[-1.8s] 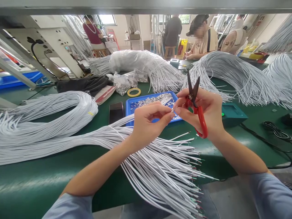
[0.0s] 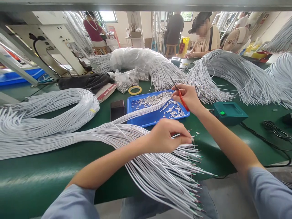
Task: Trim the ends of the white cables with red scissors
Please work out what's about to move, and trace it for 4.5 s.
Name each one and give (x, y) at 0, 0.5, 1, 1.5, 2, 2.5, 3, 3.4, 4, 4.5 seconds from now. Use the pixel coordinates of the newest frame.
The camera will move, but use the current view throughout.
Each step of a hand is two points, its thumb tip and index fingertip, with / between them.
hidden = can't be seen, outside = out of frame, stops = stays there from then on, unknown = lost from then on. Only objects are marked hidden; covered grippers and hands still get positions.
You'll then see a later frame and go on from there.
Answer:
red-handled scissors: (180, 96) (183, 95) (185, 91) (187, 87) (219, 75) (201, 86) (199, 93) (198, 94) (197, 97) (198, 100)
white cable: hidden hidden hidden (152, 107) (173, 104) (167, 120) (171, 116) stops
left hand: (193, 141)/(190, 145) (187, 137)/(186, 138) (146, 111)/(148, 112) (150, 107)/(150, 108) (174, 107)/(172, 116) (177, 111)/(182, 112) (179, 111)/(179, 110) (177, 110)/(178, 110) (177, 109)/(177, 112) (179, 112)/(179, 114)
right hand: (173, 99)/(172, 92) (177, 96)/(176, 93) (177, 93)/(177, 87) (179, 89)/(179, 85) (207, 74)/(214, 68) (183, 87)/(185, 80) (178, 98)/(182, 88) (175, 101)/(180, 89) (175, 100)/(180, 90) (174, 105)/(179, 93)

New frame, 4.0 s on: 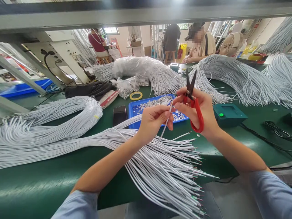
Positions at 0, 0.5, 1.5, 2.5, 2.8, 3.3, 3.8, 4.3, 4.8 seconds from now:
red-handled scissors: (193, 100) (193, 103) (191, 110) (189, 110) (179, 110) (176, 111) (176, 113) (185, 101) (194, 109)
white cable: (168, 118) (170, 119) (168, 117) (166, 116) (159, 119) (159, 117) (159, 116) (152, 122) (170, 114)
left hand: (175, 112)/(175, 115) (177, 115)/(177, 117) (180, 117)/(174, 116) (175, 112)/(176, 113) (169, 107)/(168, 107) (169, 109)/(172, 107) (168, 110)/(172, 110) (161, 105)/(161, 107) (179, 119)/(176, 118)
right hand: (173, 105)/(176, 95) (172, 108)/(176, 98) (174, 109)/(176, 100) (174, 109)/(173, 100) (171, 109)/(167, 100) (169, 112)/(163, 102) (168, 115)/(163, 104) (172, 103)/(170, 96) (174, 115)/(176, 102)

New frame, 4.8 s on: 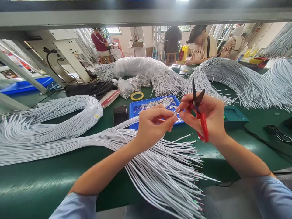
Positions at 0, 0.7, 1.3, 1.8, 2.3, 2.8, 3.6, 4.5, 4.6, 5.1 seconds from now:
red-handled scissors: (198, 111) (197, 111) (197, 112) (183, 98) (184, 103) (187, 96) (196, 92) (191, 103) (192, 103) (196, 107)
white cable: (173, 115) (174, 115) (176, 121) (189, 145) hidden hidden hidden hidden hidden hidden
white cable: hidden hidden hidden hidden hidden (154, 112) (178, 134) (169, 116) (170, 116) (172, 112)
left hand: (182, 120)/(179, 119) (186, 121)/(178, 120) (182, 120)/(179, 129) (202, 148)/(196, 153) (179, 134)/(178, 136) (150, 117)/(151, 117) (195, 132)/(192, 139) (177, 113)/(177, 113) (178, 114)/(177, 114) (182, 118)/(178, 115)
right hand: (177, 116)/(180, 103) (176, 116)/(178, 103) (181, 118)/(179, 107) (175, 100)/(173, 94) (179, 104)/(178, 101) (174, 96)/(179, 94) (184, 93)/(185, 87) (173, 109)/(178, 97) (174, 108)/(178, 98) (177, 111)/(179, 100)

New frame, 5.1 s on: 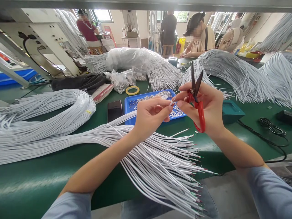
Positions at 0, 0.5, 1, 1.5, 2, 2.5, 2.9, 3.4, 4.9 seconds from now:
red-handled scissors: (196, 100) (201, 93) (197, 96) (196, 98) (195, 98) (195, 102) (193, 104) (194, 102) (177, 106)
white cable: (170, 106) (171, 106) (172, 106) (171, 107) (172, 107) (172, 105) (171, 107) (172, 106) (160, 100)
left hand: (181, 112)/(177, 108) (179, 109)/(175, 112) (177, 107)/(176, 115) (181, 110)/(176, 111) (181, 110)/(178, 113) (181, 111)/(174, 110) (183, 112)/(173, 111) (178, 109)/(175, 111) (169, 103)/(175, 101)
right hand: (175, 104)/(178, 91) (179, 99)/(180, 91) (175, 101)/(178, 91) (174, 103)/(177, 93) (174, 105)/(177, 92) (177, 102)/(179, 91) (175, 104)/(176, 95) (176, 103)/(177, 94) (170, 107)/(163, 97)

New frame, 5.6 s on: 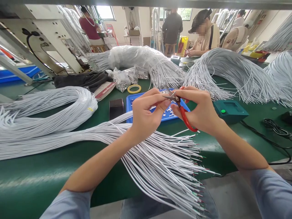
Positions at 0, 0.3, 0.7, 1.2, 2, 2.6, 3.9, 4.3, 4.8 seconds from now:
red-handled scissors: (181, 106) (191, 94) (198, 99) (200, 103) (191, 96) (184, 96) (203, 68) (183, 78) (182, 81)
white cable: (164, 99) (152, 109) (174, 103) (176, 105) (186, 128) (185, 131) hidden hidden hidden
white cable: hidden hidden hidden hidden hidden hidden (164, 98) (154, 88) (157, 91)
left hand: (175, 100)/(176, 106) (161, 90)/(164, 92) (177, 106)/(178, 110) (179, 107)/(181, 112) (195, 130)/(190, 138) (186, 140)/(182, 142) (168, 100)/(173, 109) (155, 90)/(158, 98) (159, 95)/(163, 98)
right hand: (174, 107)/(165, 100) (175, 97)/(174, 90) (177, 103)/(182, 93) (178, 104)/(183, 96) (176, 99)/(175, 93) (180, 96)/(178, 92) (178, 76)/(186, 64) (161, 84)/(166, 74) (160, 86)/(164, 76)

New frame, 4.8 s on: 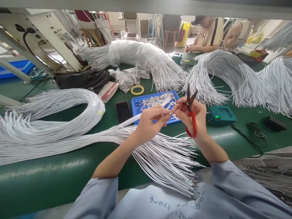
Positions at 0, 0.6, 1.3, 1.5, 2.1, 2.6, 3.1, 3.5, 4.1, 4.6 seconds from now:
red-handled scissors: (190, 111) (188, 112) (187, 113) (188, 114) (182, 114) (178, 115) (177, 115) (176, 117) (193, 112) (192, 116)
white cable: (170, 114) (169, 113) (170, 113) (170, 114) (163, 107) (165, 109) (165, 111) (164, 111) (170, 113) (174, 116)
left hand: (172, 117)/(174, 118) (173, 116)/(170, 118) (174, 116)/(170, 117) (175, 118)/(173, 118) (164, 110)/(170, 108) (166, 112)/(172, 110) (168, 112)/(172, 112) (166, 113)/(170, 114) (171, 116)/(172, 119) (176, 119)/(176, 121)
right hand: (173, 112)/(176, 104) (171, 112)/(176, 103) (172, 112)/(175, 105) (172, 112)/(175, 105) (174, 112)/(170, 103) (173, 116)/(166, 107) (172, 116)/(166, 108) (171, 118)/(164, 110) (178, 112)/(180, 104) (175, 116)/(178, 110)

